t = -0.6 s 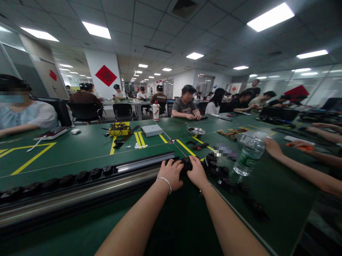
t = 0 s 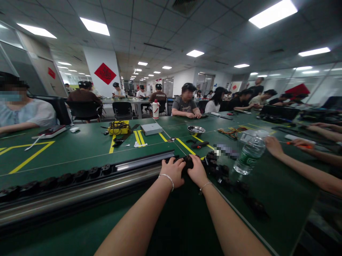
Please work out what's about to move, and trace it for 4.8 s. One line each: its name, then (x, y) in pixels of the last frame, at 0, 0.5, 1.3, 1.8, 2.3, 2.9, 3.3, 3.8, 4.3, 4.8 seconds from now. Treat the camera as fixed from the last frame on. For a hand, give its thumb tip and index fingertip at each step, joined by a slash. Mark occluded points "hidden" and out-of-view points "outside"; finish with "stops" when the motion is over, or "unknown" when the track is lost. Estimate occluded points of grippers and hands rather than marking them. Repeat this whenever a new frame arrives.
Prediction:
right hand: (190, 168)/(188, 155) (190, 168)/(187, 156) (191, 167)/(190, 153) (191, 167)/(190, 153) (191, 166)/(191, 153) (191, 166)/(190, 154) (190, 161)/(190, 154) stops

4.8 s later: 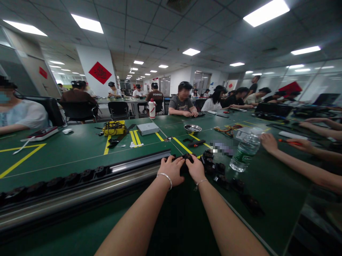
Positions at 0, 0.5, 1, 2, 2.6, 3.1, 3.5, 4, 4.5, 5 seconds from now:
black wheeled slider carriage: (188, 158) (188, 158) (192, 158) (200, 158) (199, 160) (192, 160) hidden hidden hidden hidden
left hand: (184, 179)/(185, 160) (184, 179)/(185, 161) (184, 179)/(186, 161) (182, 178)/(183, 160) (181, 175)/(183, 160) (147, 177)/(145, 163) (58, 202)/(63, 187) (29, 211)/(41, 196) outside outside
right hand: (187, 159)/(186, 155) (188, 159)/(186, 155) (191, 158)/(191, 154) (198, 157)/(199, 153) (199, 163)/(198, 157) (171, 164)/(170, 155) (169, 163)/(168, 157) (106, 187)/(117, 172) (106, 187)/(114, 174) (107, 188)/(114, 174)

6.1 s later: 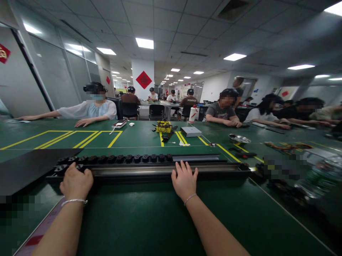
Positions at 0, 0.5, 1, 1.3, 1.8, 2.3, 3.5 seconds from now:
left hand: (87, 166)/(75, 163) (87, 167)/(81, 164) (87, 167)/(78, 164) (89, 167)/(77, 165) (90, 167)/(78, 167) (91, 167)/(79, 167) (94, 167)/(84, 167)

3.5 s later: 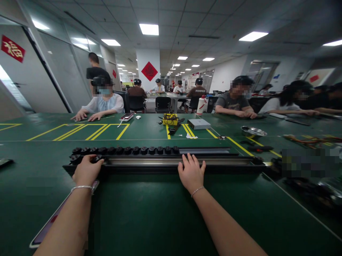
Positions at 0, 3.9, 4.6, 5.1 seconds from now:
black wheeled slider carriage: (96, 160) (103, 161) stops
left hand: (104, 157)/(95, 157) (108, 160)/(104, 156) stops

